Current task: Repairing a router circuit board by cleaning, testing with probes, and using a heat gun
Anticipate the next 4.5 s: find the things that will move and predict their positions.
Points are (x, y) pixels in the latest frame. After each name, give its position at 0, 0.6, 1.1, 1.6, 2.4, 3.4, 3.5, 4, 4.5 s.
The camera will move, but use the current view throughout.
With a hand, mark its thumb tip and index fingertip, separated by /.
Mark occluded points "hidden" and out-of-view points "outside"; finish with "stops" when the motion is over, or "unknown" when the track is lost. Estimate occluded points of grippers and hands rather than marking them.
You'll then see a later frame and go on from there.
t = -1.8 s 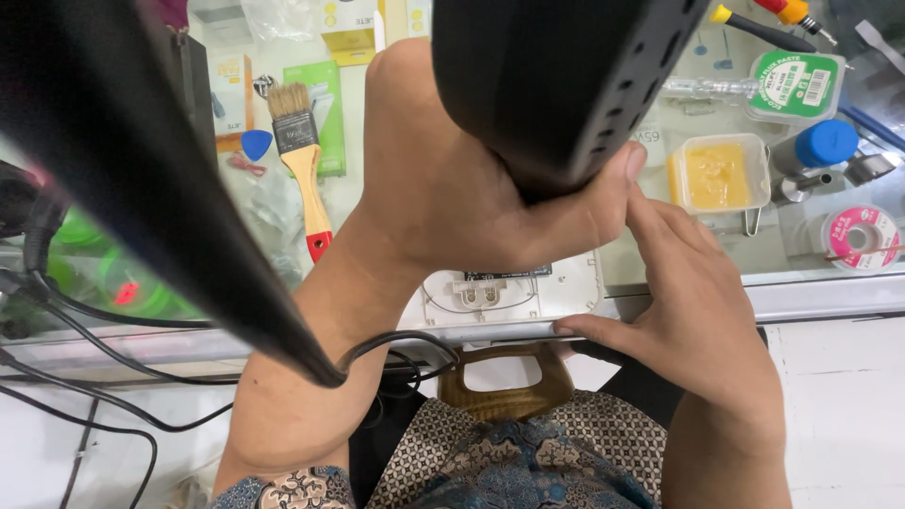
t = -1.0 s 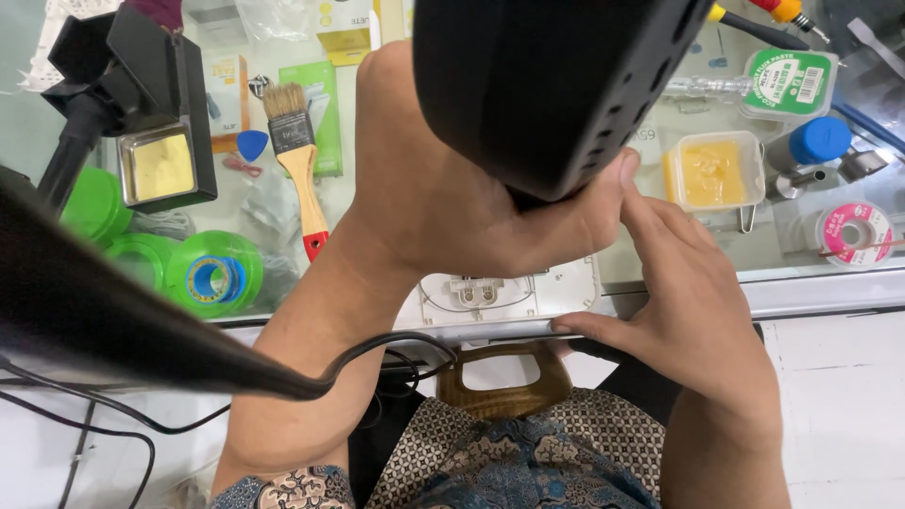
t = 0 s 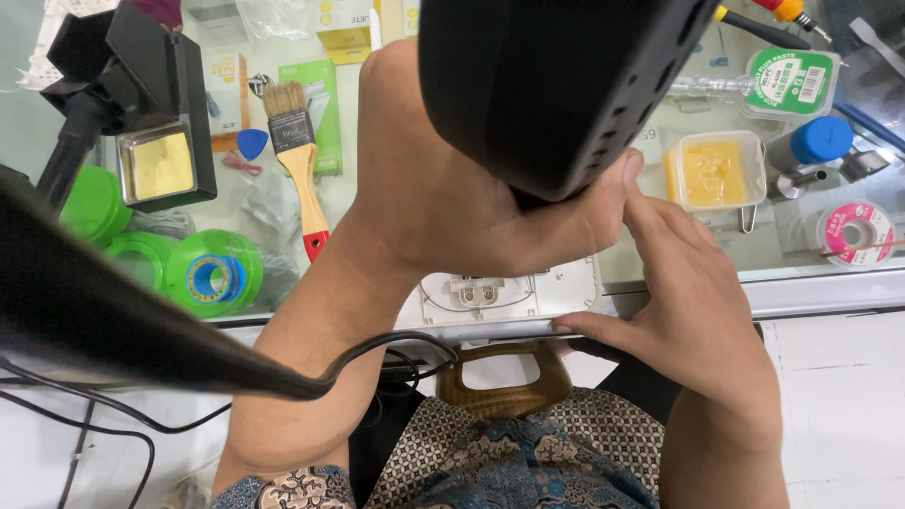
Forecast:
black heat gun: (549, 96) (557, 99) (553, 99) (552, 97) (490, 98) (512, 74) (511, 75) (500, 64) (418, 35)
left hand: (616, 153)/(560, 161) (615, 152)/(530, 160) (609, 151)/(554, 166) (615, 154)/(539, 167) (609, 166)/(561, 46) (619, 156)/(573, 74) (616, 157)/(575, 68) (616, 149)/(565, 96) outside
right hand: (556, 326)/(616, 174) (555, 326)/(612, 182) (557, 326)/(616, 175) (557, 327)/(616, 176) (632, 424)/(629, 431) (625, 450)/(616, 447) stops

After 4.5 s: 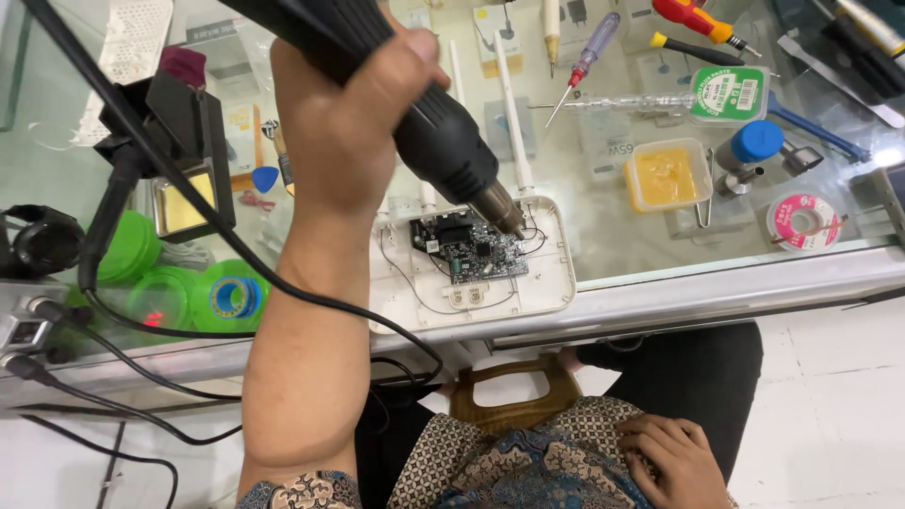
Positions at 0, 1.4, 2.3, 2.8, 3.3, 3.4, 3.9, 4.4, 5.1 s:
black heat gun: (385, 82) (274, 32) (429, 61) (430, 69) (429, 75) (426, 75) (430, 75) (434, 82) (432, 83)
left hand: (428, 40)/(425, 52) outside/(279, 14) (516, 107)/(500, 115) (530, 113)/(513, 135) (526, 117)/(510, 134) (527, 118)/(510, 135) (529, 120)/(512, 137) (537, 124)/(519, 142) (534, 125)/(517, 145)

